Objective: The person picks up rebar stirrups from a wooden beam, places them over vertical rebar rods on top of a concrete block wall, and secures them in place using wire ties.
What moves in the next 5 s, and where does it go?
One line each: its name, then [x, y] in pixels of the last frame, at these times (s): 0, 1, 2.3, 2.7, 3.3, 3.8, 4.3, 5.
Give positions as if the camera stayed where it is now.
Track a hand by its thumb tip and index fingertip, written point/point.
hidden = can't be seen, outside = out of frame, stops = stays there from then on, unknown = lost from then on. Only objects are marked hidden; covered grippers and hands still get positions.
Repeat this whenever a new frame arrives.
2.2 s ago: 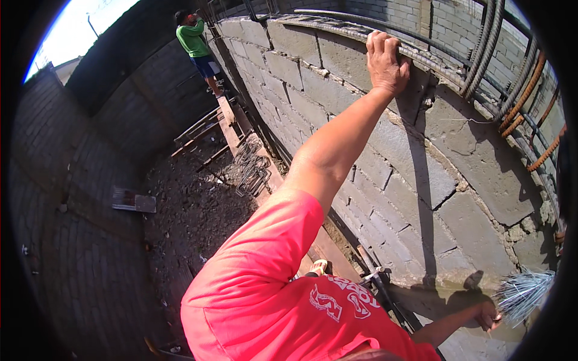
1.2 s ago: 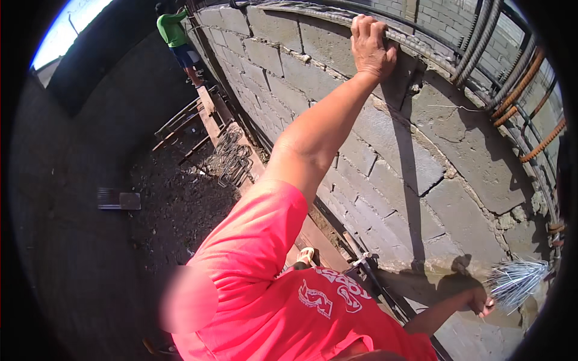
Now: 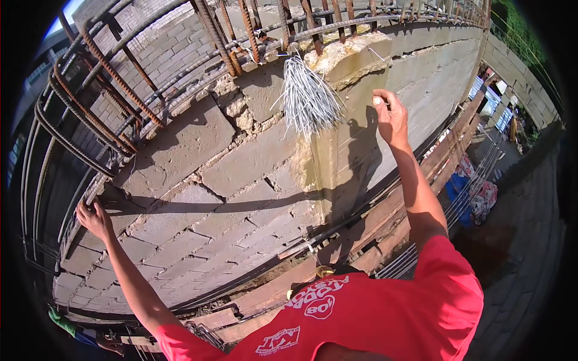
thin metal tie wire: [135, 162] [135, 162] [150, 151] [157, 130] [161, 132] [152, 146] [156, 143] [148, 134]
left hand: [93, 200]/[82, 198] [98, 197]/[85, 196] [152, 165]/[156, 164] [166, 129]/[171, 134] [167, 123]/[171, 128] [159, 149]/[165, 154] [116, 187]/[111, 187] [108, 156]/[107, 150]
right hand: [378, 102]/[378, 96] [324, 68]/[323, 64] [315, 49]/[315, 46] [309, 50]/[314, 48] [311, 49]/[315, 47] [315, 52]/[317, 49] [297, 68]/[301, 63] [169, 123]/[176, 124]

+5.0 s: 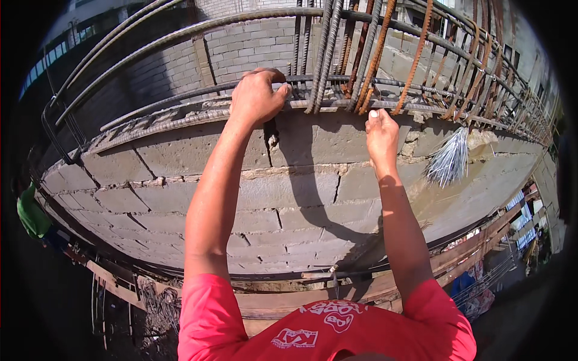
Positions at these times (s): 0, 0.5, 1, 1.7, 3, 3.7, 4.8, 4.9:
thin metal tie wire: [374, 107] [376, 112] [380, 114] [375, 112] [375, 103] [362, 117] [378, 94] [379, 94]
left hand: [283, 87]/[278, 81] [291, 82]/[292, 75] [333, 65]/[332, 63] [325, 62]/[319, 64] [327, 84]/[327, 63] [320, 79]/[324, 64] [305, 75]/[307, 68] [310, 71]/[311, 67]
right hand: [373, 111]/[368, 114] [379, 116]/[369, 118] [361, 120]/[359, 120] [354, 118]/[351, 115] [373, 116]/[374, 122] [362, 135]/[355, 136] [356, 109]/[355, 120] [357, 108]/[356, 118]

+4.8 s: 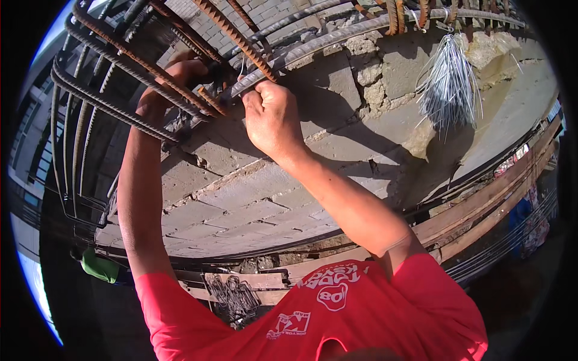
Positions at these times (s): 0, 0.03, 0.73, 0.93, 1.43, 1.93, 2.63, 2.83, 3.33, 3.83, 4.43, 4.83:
thin metal tie wire: [242, 70] [245, 68] [245, 119] [256, 111] [264, 93] [266, 90] [272, 105] [266, 107] [277, 83] [285, 75] [297, 71] [293, 85]
left hand: [203, 77]/[209, 62] [204, 69]/[212, 58] [201, 72]/[198, 69] [212, 61]/[218, 63] [210, 67]/[217, 60] [227, 56]/[228, 60] [222, 59]/[220, 64] [219, 56]/[216, 67] [220, 61]/[231, 52] [237, 43]/[235, 47] [234, 48]/[234, 40] [236, 48]/[238, 39]
right hand: [251, 92]/[258, 104] [251, 91]/[258, 102] [269, 153]/[265, 156] [269, 141]/[264, 143] [272, 113]/[267, 114] [276, 108]/[273, 109] [305, 139]/[298, 141] [291, 147]/[281, 141] [281, 96]/[281, 98] [291, 82]/[289, 83] [304, 73]/[310, 78] [296, 92]/[305, 94]

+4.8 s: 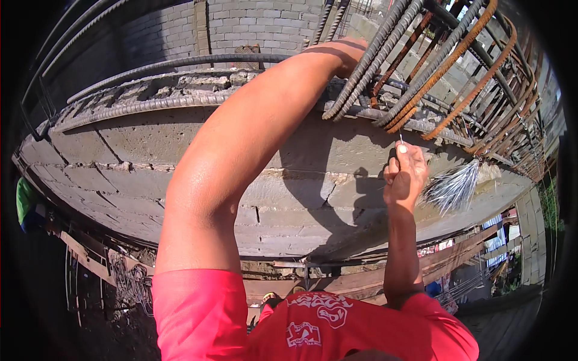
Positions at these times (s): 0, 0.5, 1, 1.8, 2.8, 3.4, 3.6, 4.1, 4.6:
thin metal tie wire: [400, 134] [396, 126] [401, 116] [362, 118] hidden hidden hidden hidden hidden
left hand: [379, 72]/[371, 61] [377, 69]/[366, 67] [334, 66]/[355, 55] [349, 78]/[351, 58] [295, 84]/[271, 81] [301, 90]/[269, 87] [300, 89]/[272, 88] [305, 94]/[274, 89] [302, 87]/[268, 74]
right hand: [403, 142]/[402, 147] [401, 132]/[398, 135] [389, 119]/[391, 127] [358, 128]/[354, 130] [354, 139]/[363, 134] [337, 277]/[340, 277] [335, 279]/[337, 280] [338, 285]/[337, 286] [340, 319]/[336, 320]

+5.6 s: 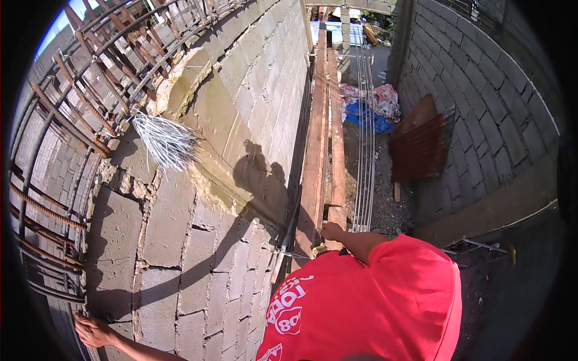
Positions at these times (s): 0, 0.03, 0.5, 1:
right hand: [321, 234]/[325, 235] [319, 230]/[323, 233] [351, 233]/[352, 230] [336, 227]/[338, 225]

